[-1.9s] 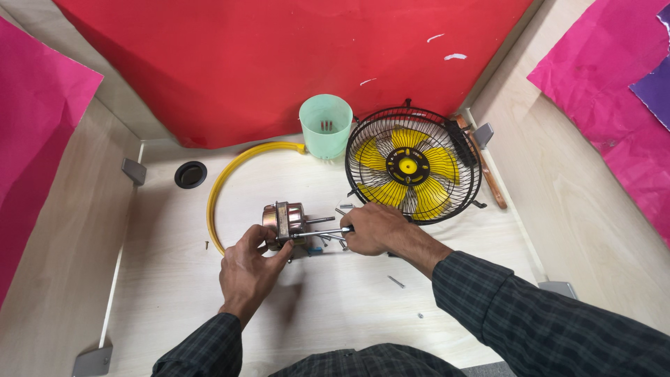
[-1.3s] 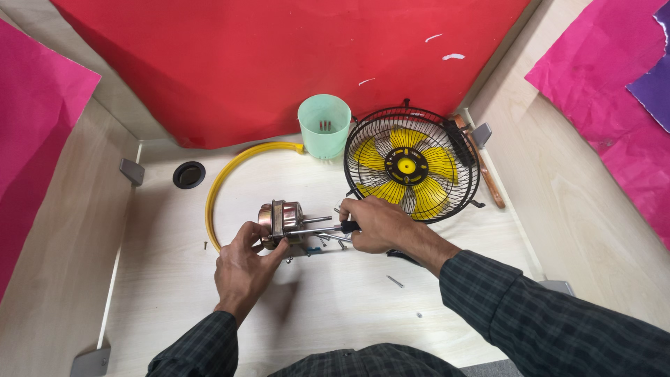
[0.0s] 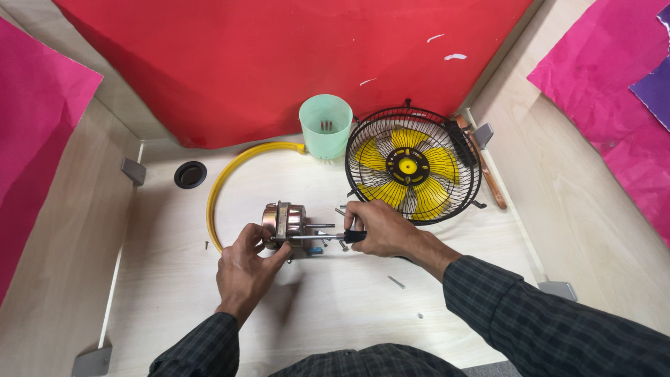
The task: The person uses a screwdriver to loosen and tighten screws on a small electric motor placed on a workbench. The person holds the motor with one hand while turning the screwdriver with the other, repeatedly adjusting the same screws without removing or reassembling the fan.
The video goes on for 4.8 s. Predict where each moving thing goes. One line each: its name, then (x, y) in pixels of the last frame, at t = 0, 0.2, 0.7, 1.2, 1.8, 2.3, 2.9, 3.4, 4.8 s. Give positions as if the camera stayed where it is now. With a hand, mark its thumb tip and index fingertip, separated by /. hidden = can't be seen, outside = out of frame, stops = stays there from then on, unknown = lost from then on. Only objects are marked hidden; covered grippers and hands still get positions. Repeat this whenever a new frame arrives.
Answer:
black-handled screwdriver: (347, 237) (346, 236) (350, 230) (312, 221) stops
left hand: (288, 249)/(271, 239) (287, 250)/(271, 241) (287, 248)/(270, 240) (287, 250)/(279, 238) (283, 244)/(278, 242) (282, 243)/(276, 245) (283, 241)/(277, 240) (278, 235)/(274, 243) (283, 242)/(277, 240)
right hand: (356, 248)/(351, 230) (352, 250)/(349, 239) (346, 247)/(349, 245) (296, 235)/(310, 242) (293, 236)/(305, 234) stops

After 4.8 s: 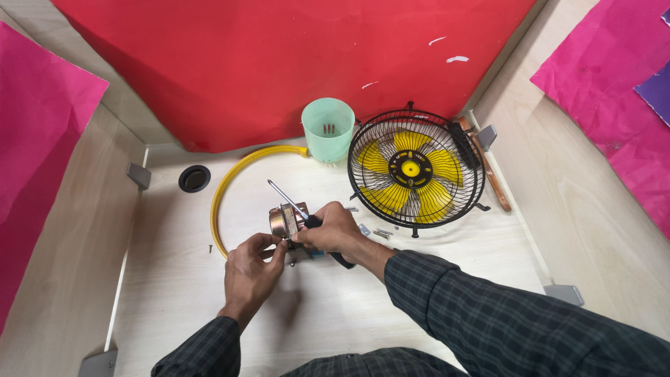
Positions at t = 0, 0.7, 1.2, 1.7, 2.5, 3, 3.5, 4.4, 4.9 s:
black-handled screwdriver: (311, 221) (311, 221) (312, 220) (311, 221) (328, 221) (325, 222) (324, 224) (334, 238) (338, 223)
long motor bolt: hidden hidden hidden hidden hidden hidden hidden (303, 254) (302, 271)
left hand: (284, 244)/(279, 243) (284, 246)/(279, 242) (278, 239)/(276, 243) (282, 243)/(274, 243) (286, 270)/(283, 268) (285, 249)/(279, 246) (288, 248)/(287, 243) (302, 265)/(301, 263) (294, 275)/(282, 278)
right hand: (296, 238)/(308, 240) (295, 238)/(307, 240) (295, 238)/(307, 241) (295, 239)/(307, 240) (314, 232)/(319, 239) (309, 235)/(315, 241) (304, 235)/(310, 240) (318, 245)/(321, 253) (320, 232)/(322, 238)

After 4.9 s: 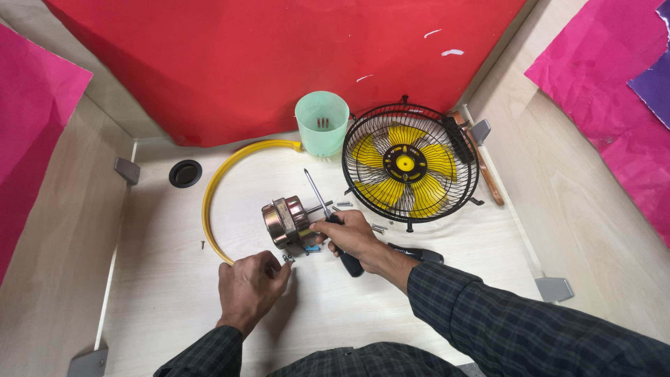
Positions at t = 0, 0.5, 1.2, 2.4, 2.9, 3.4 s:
black-handled screwdriver: (332, 219) (315, 209) (318, 211) (312, 217) (306, 219) (306, 219)
long motor bolt: (297, 271) (295, 289) stops
left hand: (288, 271)/(276, 275) (270, 224)/(259, 220) (279, 236)/(265, 214) (280, 242)/(277, 238) stops
right hand: (314, 228)/(315, 234) (296, 215)/(303, 216) (305, 225)/(306, 223) (296, 228)/(304, 233) (293, 234)/(301, 234) (293, 232)/(305, 233)

